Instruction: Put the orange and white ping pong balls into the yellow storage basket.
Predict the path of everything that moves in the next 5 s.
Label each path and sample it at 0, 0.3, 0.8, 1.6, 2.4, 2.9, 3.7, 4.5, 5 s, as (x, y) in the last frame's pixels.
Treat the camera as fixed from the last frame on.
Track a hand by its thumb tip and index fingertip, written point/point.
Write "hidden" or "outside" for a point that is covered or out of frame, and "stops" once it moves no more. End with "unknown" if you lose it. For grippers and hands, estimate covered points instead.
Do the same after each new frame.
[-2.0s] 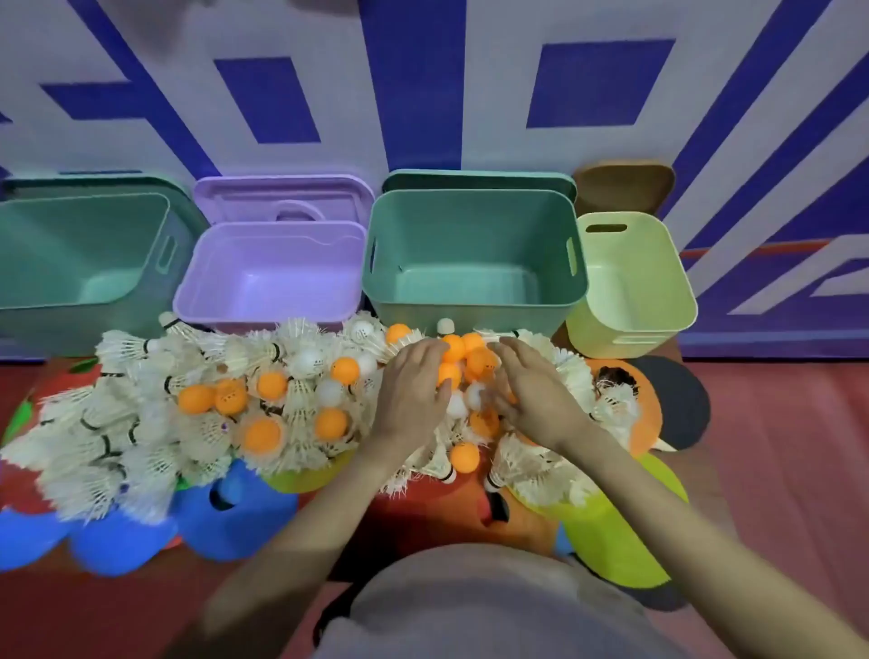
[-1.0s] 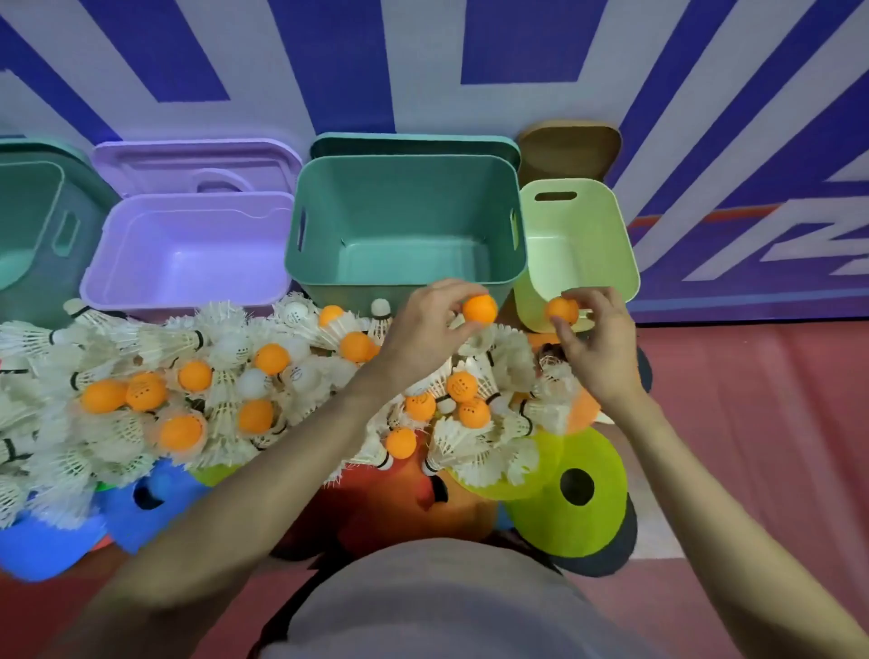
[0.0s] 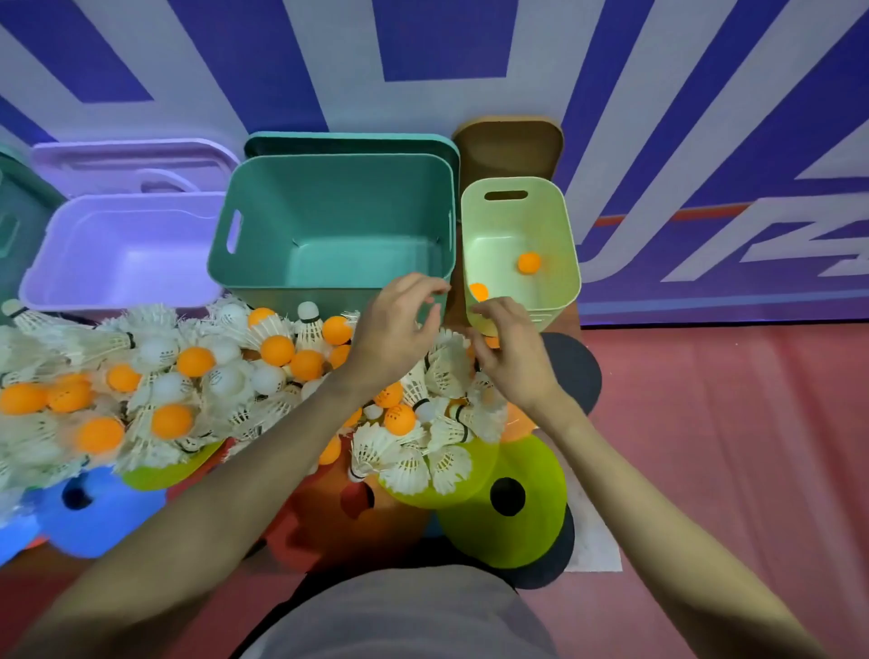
orange ping pong ball: (277, 351) (277, 351) (276, 350) (453, 282) hidden hidden hidden hidden hidden
orange ping pong ball: (388, 394) (388, 394) (389, 393) (528, 292) hidden hidden hidden hidden hidden
orange ping pong ball: (307, 365) (307, 365) (307, 365) (307, 365) (307, 365) (307, 364) (365, 327) hidden hidden
orange ping pong ball: (399, 419) (399, 419) (399, 419) (399, 419) (399, 419) (402, 418) (480, 350) hidden hidden
left hand: (434, 302)/(444, 286) (312, 332)/(319, 317) (270, 371)/(261, 342) (452, 296)/(451, 264) (398, 311)/(405, 287) (306, 373)/(310, 344) (361, 339)/(365, 313) (403, 285)/(417, 268) (298, 388)/(308, 369)
right hand: (472, 329)/(471, 313) (394, 400)/(390, 369) (370, 411)/(384, 381) (521, 296)/(535, 276) (465, 327)/(471, 302) (393, 430)/(391, 394) (473, 362)/(479, 339) (484, 329)/(490, 308) (351, 412)/(349, 372)

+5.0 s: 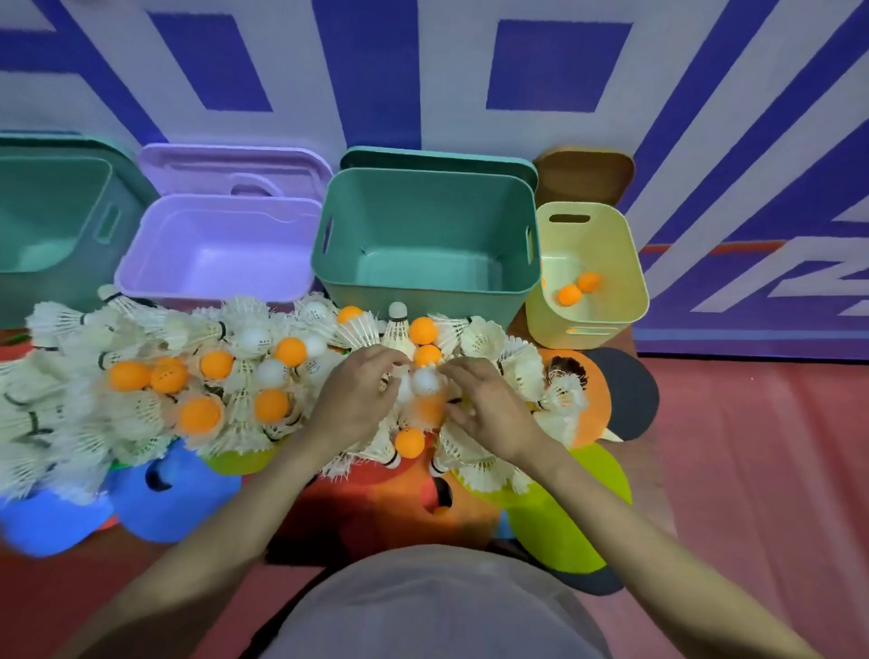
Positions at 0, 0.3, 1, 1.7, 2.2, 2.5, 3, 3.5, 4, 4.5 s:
white ping pong ball: (403, 389) (404, 384) (404, 375) (566, 279) (585, 267) stops
white ping pong ball: (426, 380) (419, 384) (518, 365) (610, 294) (564, 288) stops
orange ping pong ball: (428, 357) (428, 357) (428, 357) (428, 357) (428, 357) (428, 357) (428, 357) (425, 356) (425, 351) (511, 296)
orange ping pong ball: (424, 330) (424, 330) (424, 330) (424, 330) (424, 330) (424, 330) (418, 331) (484, 324) (517, 332) (604, 307)
left hand: (398, 379)/(406, 362) (386, 390)/(391, 368) (389, 386)/(397, 366) (589, 281)/(590, 255) (523, 294)/(525, 278) (402, 328)/(403, 313) (384, 363)/(386, 344) (407, 362)/(425, 337) (411, 358)/(421, 337) (513, 308)/(511, 282)
right hand: (445, 406)/(441, 368) (430, 399)/(423, 377) (519, 382)/(521, 356) (624, 300)/(630, 278) (560, 334)/(560, 311) (480, 346)/(472, 314) (419, 336)/(416, 322) (483, 336)/(486, 312) (513, 345)/(518, 320) (598, 312)/(615, 292)

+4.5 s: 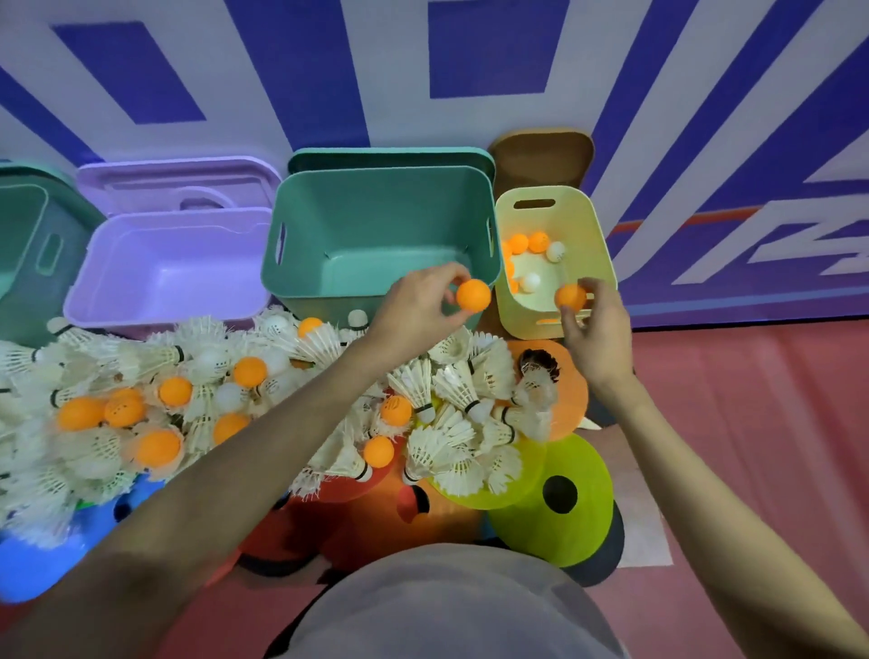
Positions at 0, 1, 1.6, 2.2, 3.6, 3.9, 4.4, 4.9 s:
orange ping pong ball: (395, 410) (395, 410) (395, 410) (395, 410) (569, 275) hidden hidden hidden
left hand: (473, 309)/(469, 282) (342, 343)/(344, 328) (332, 365)/(334, 347) (355, 381)/(356, 371) (543, 278)/(550, 255) (481, 303)/(490, 283) (324, 397)/(329, 376) (247, 433)/(214, 409)
right hand: (564, 303)/(581, 282) (414, 344)/(393, 325) (397, 341)/(397, 342) (394, 339)/(390, 344) (574, 297)/(576, 278) (531, 355)/(526, 339) (383, 471)/(382, 435) (395, 470)/(393, 452)

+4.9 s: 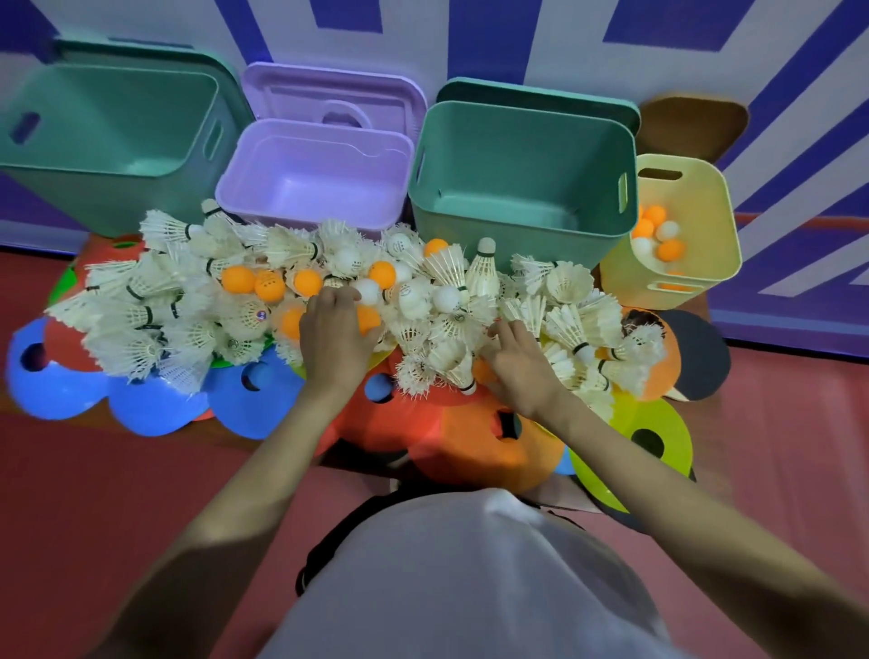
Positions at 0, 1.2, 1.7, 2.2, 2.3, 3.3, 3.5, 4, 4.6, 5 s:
orange ping pong ball: (365, 319) (531, 275) (679, 235) hidden hidden hidden hidden hidden hidden hidden
orange ping pong ball: (483, 370) (630, 296) (713, 243) hidden hidden hidden hidden hidden hidden hidden
white ping pong ball: (367, 291) (367, 291) (367, 291) (367, 291) (367, 292) (370, 309) (367, 296) (535, 261) (675, 230) hidden
white ping pong ball: (447, 299) (447, 299) (447, 299) hidden hidden (441, 289) (451, 284) (601, 272) (705, 246) (692, 252)
left hand: (381, 324)/(355, 297) (542, 291)/(529, 262) (693, 235)/(679, 198) (533, 268)/(532, 243) (479, 280)/(482, 258) (374, 317)/(359, 293) (366, 298)/(355, 279) (542, 275)/(529, 250) (687, 227)/(681, 202) (574, 247)/(577, 229)
right hand: (498, 389)/(500, 372) (625, 303)/(644, 287) (716, 241)/(740, 228) (569, 297)/(573, 279) (529, 305)/(530, 286) (438, 302)/(447, 278) (446, 289)/(459, 267) (592, 276)/(608, 264) (704, 244)/(726, 229) (617, 265)/(624, 243)

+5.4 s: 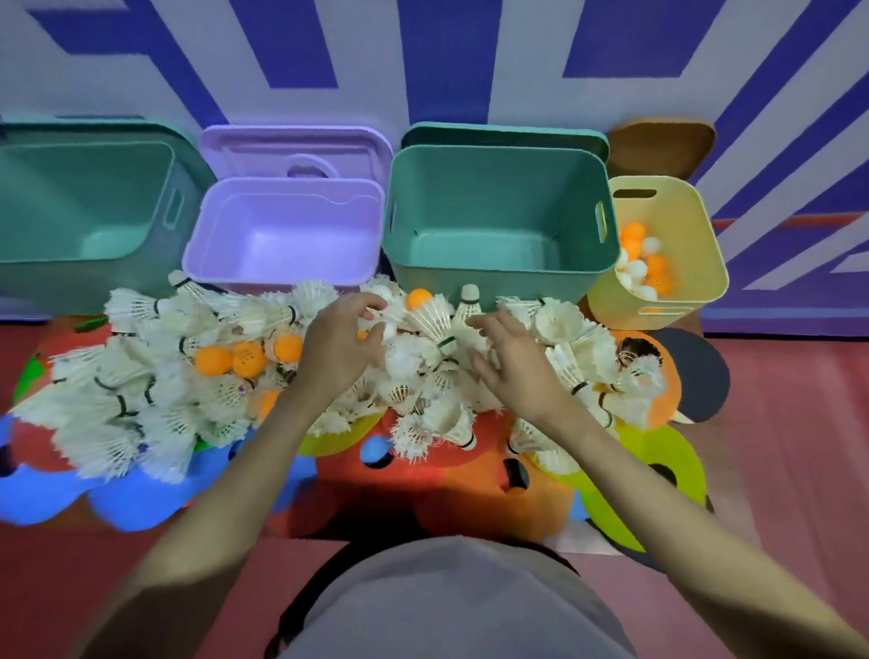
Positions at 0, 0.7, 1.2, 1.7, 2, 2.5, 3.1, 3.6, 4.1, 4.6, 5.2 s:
orange ping pong ball: (361, 333) (354, 342) (378, 309) (605, 261) (664, 235) hidden hidden hidden hidden hidden hidden
white ping pong ball: hidden (403, 356) (460, 315) (680, 285) (692, 272) hidden hidden hidden hidden hidden hidden
white ping pong ball: (381, 330) (381, 330) (381, 330) (381, 330) (381, 330) (381, 330) (381, 330) (382, 332) (358, 303) (353, 291) (550, 275)
orange ping pong ball: (420, 299) (420, 299) (420, 299) (420, 299) (420, 299) (420, 299) (420, 299) (418, 301) (420, 301) (415, 305) (631, 294)
left hand: (381, 324)/(384, 305) (355, 347)/(367, 317) (383, 320)/(380, 290) (608, 273)/(615, 245) (671, 251)/(678, 217) (531, 275)/(539, 257) (363, 329)/(377, 308) (366, 330)/(388, 321) (350, 312)/(353, 287) (349, 302)/(342, 276) (549, 286)/(551, 259)
right hand: (471, 347)/(469, 323) (390, 359)/(398, 334) (456, 324)/(473, 306) (677, 288)/(695, 270) (700, 264)/(720, 246) (584, 291)/(590, 271) (441, 319)/(442, 298) (407, 293)/(421, 298) (404, 298)/(424, 302) (400, 313)/(411, 296) (628, 297)/(647, 281)

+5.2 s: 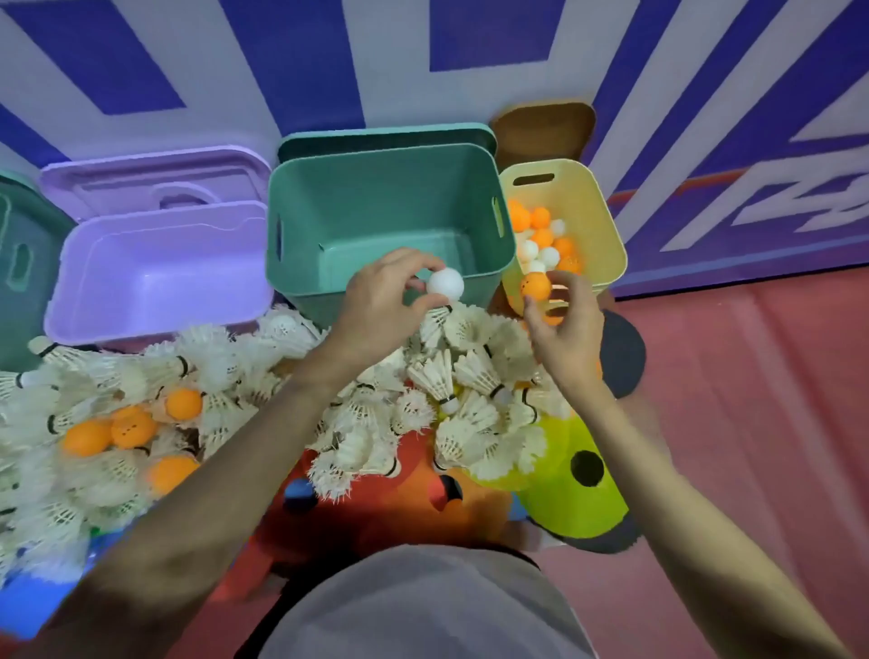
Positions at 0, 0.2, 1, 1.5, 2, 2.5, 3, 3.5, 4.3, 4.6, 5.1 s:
white ping pong ball: (445, 285) (520, 255) hidden hidden hidden hidden hidden hidden hidden hidden hidden
orange ping pong ball: (536, 287) (583, 267) hidden hidden hidden hidden hidden hidden hidden hidden hidden
white ping pong ball: hidden hidden hidden hidden (225, 358) (194, 346) (181, 341) (282, 317) (544, 243) hidden hidden
white ping pong ball: (283, 325) (283, 325) (283, 325) (283, 325) (275, 324) (268, 323) (260, 324) (359, 310) (575, 273) hidden hidden
left hand: (443, 299)/(442, 270) (521, 267)/(520, 241) (402, 310)/(404, 290) (214, 379)/(211, 357) (230, 377)/(213, 352) (198, 353)/(184, 326) (183, 352)/(172, 326) (282, 328)/(276, 301) (549, 242)/(552, 212) (471, 280)/(476, 249) (221, 377)/(221, 343)
right hand: (528, 294)/(546, 275) (577, 274)/(593, 251) (468, 323)/(468, 296) (309, 352)/(310, 327) (268, 338)/(270, 326) (277, 327)/(269, 329) (276, 318)/(270, 313) (345, 325)/(356, 296) (589, 247)/(606, 229) (534, 296)/(544, 274) (322, 378)/(325, 346)

